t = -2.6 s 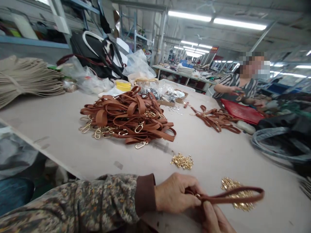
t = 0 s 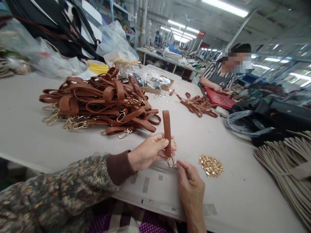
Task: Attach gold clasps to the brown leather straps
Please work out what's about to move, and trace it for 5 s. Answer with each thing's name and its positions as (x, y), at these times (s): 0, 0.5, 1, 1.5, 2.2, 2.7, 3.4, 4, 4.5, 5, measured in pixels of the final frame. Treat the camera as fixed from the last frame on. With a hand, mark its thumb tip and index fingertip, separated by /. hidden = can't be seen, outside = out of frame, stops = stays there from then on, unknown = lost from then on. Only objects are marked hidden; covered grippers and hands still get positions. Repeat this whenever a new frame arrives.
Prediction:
brown leather strap with gold clasp: (167, 135) (181, 143) (188, 147) (190, 151) (192, 155) (198, 158) (196, 159) (186, 149) (195, 155) (200, 162)
left hand: (170, 142)/(172, 140) (183, 153)/(182, 154) (185, 158)/(184, 169) (188, 163)/(184, 177) (189, 168)/(182, 180) (192, 173)/(186, 187) (189, 179)/(199, 183) (182, 169)/(176, 165) (179, 163)/(178, 165) (176, 167)/(180, 170)
right hand: (178, 167)/(177, 163) (178, 169)/(178, 167) (180, 172)/(180, 169) (182, 175)/(180, 174) (182, 180)/(180, 181) (188, 181)/(186, 184) (185, 174)/(187, 180) (202, 163)/(200, 165) (188, 171)/(187, 168) (182, 171)/(179, 166)

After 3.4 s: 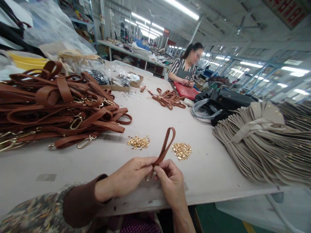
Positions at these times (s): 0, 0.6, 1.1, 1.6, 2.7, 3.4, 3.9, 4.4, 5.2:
brown leather strap with gold clasp: (164, 150) (155, 143) (163, 146) (167, 152) hidden hidden hidden hidden hidden
brown leather strap with gold clasp: (74, 139) (74, 139) (74, 139) (74, 139) (74, 139) hidden hidden hidden (171, 155)
left hand: (158, 170)/(167, 171) (152, 163)/(148, 161) (149, 158)/(150, 160) (147, 162)/(151, 164) (134, 168)/(139, 162) unknown
right hand: (155, 166)/(158, 172) (174, 151)/(173, 153) (160, 162)/(159, 160) (153, 164)/(149, 161) unknown

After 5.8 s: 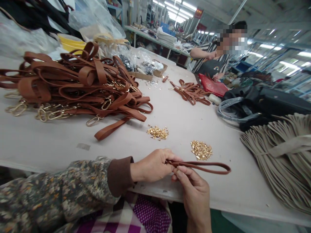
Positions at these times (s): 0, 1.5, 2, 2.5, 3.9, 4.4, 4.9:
brown leather strap with gold clasp: (198, 166) (181, 150) (189, 153) (189, 157) hidden outside hidden
brown leather strap with gold clasp: (113, 127) (113, 127) (113, 127) (113, 127) (113, 127) (118, 122) (122, 118)
left hand: (174, 171)/(188, 171) (178, 151)/(177, 153) (177, 163)/(173, 159) (174, 162)/(173, 160) (165, 159)/(167, 159) unknown
right hand: (178, 171)/(176, 169) (199, 162)/(196, 161) (203, 160)/(197, 160) (197, 173)/(194, 171) unknown

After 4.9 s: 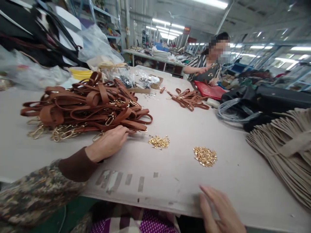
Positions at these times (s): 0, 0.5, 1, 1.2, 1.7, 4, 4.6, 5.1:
brown leather strap with gold clasp: (124, 131) (128, 155) (160, 163) (167, 170) (166, 170) (165, 156) (157, 164) (157, 168)
left hand: (127, 134)/(129, 136) (144, 146)/(148, 144) (174, 158)/(176, 158) (177, 168)/(183, 167) (175, 171)/(184, 174) (176, 156)/(178, 159) (169, 149)/(174, 157) (174, 158)/(171, 160)
right hand: (191, 194)/(189, 184) (157, 148)/(156, 149) (187, 162)/(185, 168) (192, 171)/(189, 171) (179, 170)/(178, 169) unknown

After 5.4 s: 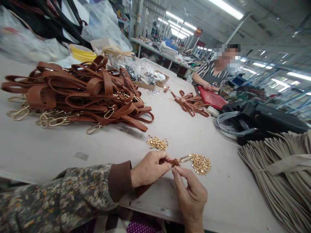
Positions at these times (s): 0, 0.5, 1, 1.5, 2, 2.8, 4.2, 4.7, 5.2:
brown leather strap with gold clasp: (158, 173) (160, 173) (168, 165) (170, 163) (165, 170) (166, 171) hidden hidden hidden
brown leather strap with gold clasp: hidden hidden hidden hidden hidden hidden hidden (116, 155) (106, 166)
brown leather strap with gold clasp: hidden hidden hidden hidden hidden hidden hidden (110, 130) (116, 140)
left hand: (173, 165)/(174, 168) (173, 166)/(178, 168) (177, 169)/(179, 170) (175, 168)/(178, 171) (173, 170)/(180, 173) (173, 170)/(181, 171) (137, 135)/(143, 131) (112, 147)/(121, 149) (105, 139)/(106, 137)

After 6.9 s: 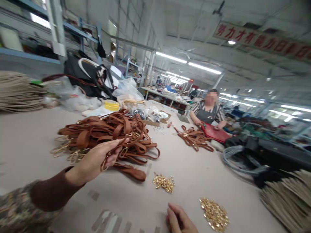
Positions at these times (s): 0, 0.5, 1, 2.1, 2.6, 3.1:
brown leather strap with gold clasp: (114, 152) (189, 184) (199, 200) (201, 209) (206, 212) (208, 220)
left hand: (125, 142)/(127, 145) (190, 198)/(186, 189) (191, 220)/(191, 201) (183, 220)/outside (183, 222)/(186, 231) (186, 223)/outside

